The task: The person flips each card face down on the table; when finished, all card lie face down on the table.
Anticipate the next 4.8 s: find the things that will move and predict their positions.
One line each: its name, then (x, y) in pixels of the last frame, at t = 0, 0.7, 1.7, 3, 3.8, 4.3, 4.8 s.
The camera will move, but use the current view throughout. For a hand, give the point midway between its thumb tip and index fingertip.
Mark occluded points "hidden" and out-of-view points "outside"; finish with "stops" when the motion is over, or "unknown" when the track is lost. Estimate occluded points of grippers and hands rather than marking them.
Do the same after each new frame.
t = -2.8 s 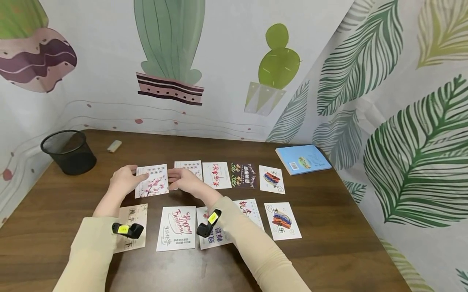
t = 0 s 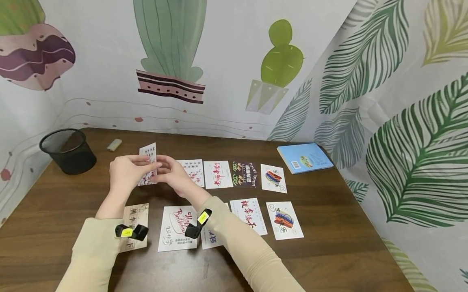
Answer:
white card with pink blossoms: (148, 164) (150, 158) (150, 163) (149, 172) stops
left hand: (153, 161) (154, 158) (138, 160) (138, 174) stops
right hand: (152, 168) (148, 165) (165, 164) (164, 171) (165, 171) (166, 171) (188, 165)

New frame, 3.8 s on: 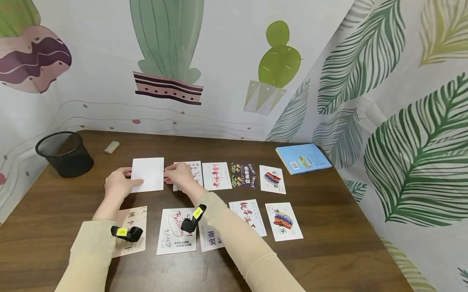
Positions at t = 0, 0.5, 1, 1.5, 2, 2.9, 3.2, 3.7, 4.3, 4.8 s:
white card with pink blossoms: (188, 175) (188, 175) (188, 175) (188, 175) (188, 175) (188, 175) (188, 174) (188, 174) (187, 174) (190, 164)
left hand: (135, 176) (135, 176) (135, 176) (166, 170) (177, 171) (178, 173) (178, 173) (178, 173) (178, 173) (186, 163)
right hand: (163, 173) (164, 173) (186, 167) (203, 170) (203, 169) (202, 170) (202, 169) (198, 172) (193, 176) (197, 169)

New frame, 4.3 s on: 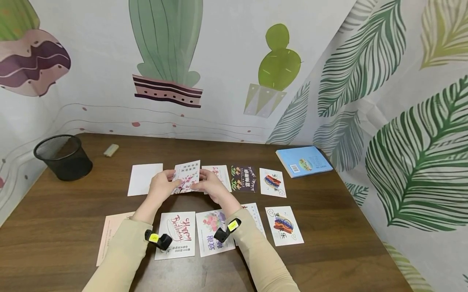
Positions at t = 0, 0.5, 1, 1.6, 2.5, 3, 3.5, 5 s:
white card with pink blossoms: (186, 177) (190, 166) (185, 165) (183, 162) (189, 166) (187, 167) (184, 174) (182, 180)
left hand: (177, 176) (185, 166) (191, 169) (189, 167) (180, 166) (175, 166) (172, 175) (169, 179)
right hand: (193, 179) (196, 172) (192, 171) (184, 173) (200, 167) (201, 172) (199, 179) (197, 182)

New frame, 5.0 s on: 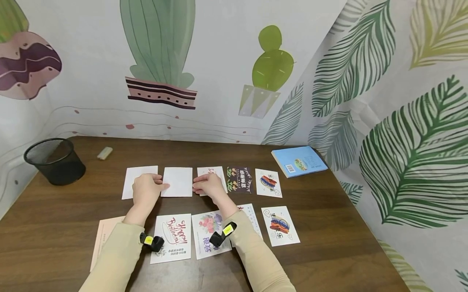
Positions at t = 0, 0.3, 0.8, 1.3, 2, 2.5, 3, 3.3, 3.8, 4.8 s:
left hand: (164, 181) (164, 181) (174, 176) (196, 176) (202, 180) (202, 182) (205, 176) (206, 178) stops
right hand: (192, 183) (194, 182) (222, 175) (227, 177) (226, 179) (225, 179) (224, 179) (224, 179) (224, 180) (227, 174)

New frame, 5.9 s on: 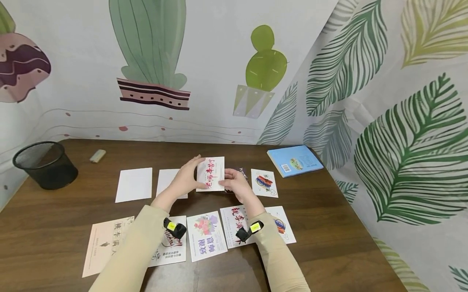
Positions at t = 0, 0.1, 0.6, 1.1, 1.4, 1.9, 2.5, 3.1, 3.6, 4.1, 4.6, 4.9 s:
left hand: (207, 173) (208, 170) (215, 173) (218, 169) (217, 168) (211, 168) (201, 169) (195, 179) stops

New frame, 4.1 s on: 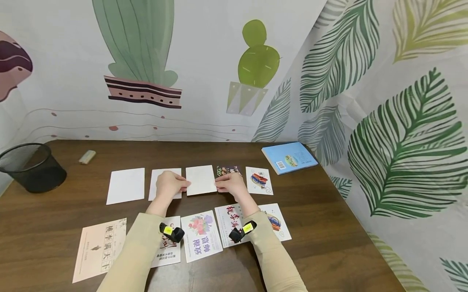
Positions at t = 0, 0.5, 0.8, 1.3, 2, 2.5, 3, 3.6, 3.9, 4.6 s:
dark purple floral card: (228, 178) (228, 178) (228, 178) (228, 178) (231, 179) (231, 179) (232, 177) (231, 175) (230, 175) (230, 165)
left hand: (188, 183) (187, 183) (188, 180) (203, 175) (223, 183) (226, 180) (227, 181) (227, 181) (227, 181) (231, 172)
right hand: (215, 183) (215, 183) (217, 179) (234, 170) (246, 177) (244, 179) (245, 176) (242, 176) (239, 177) (239, 172)

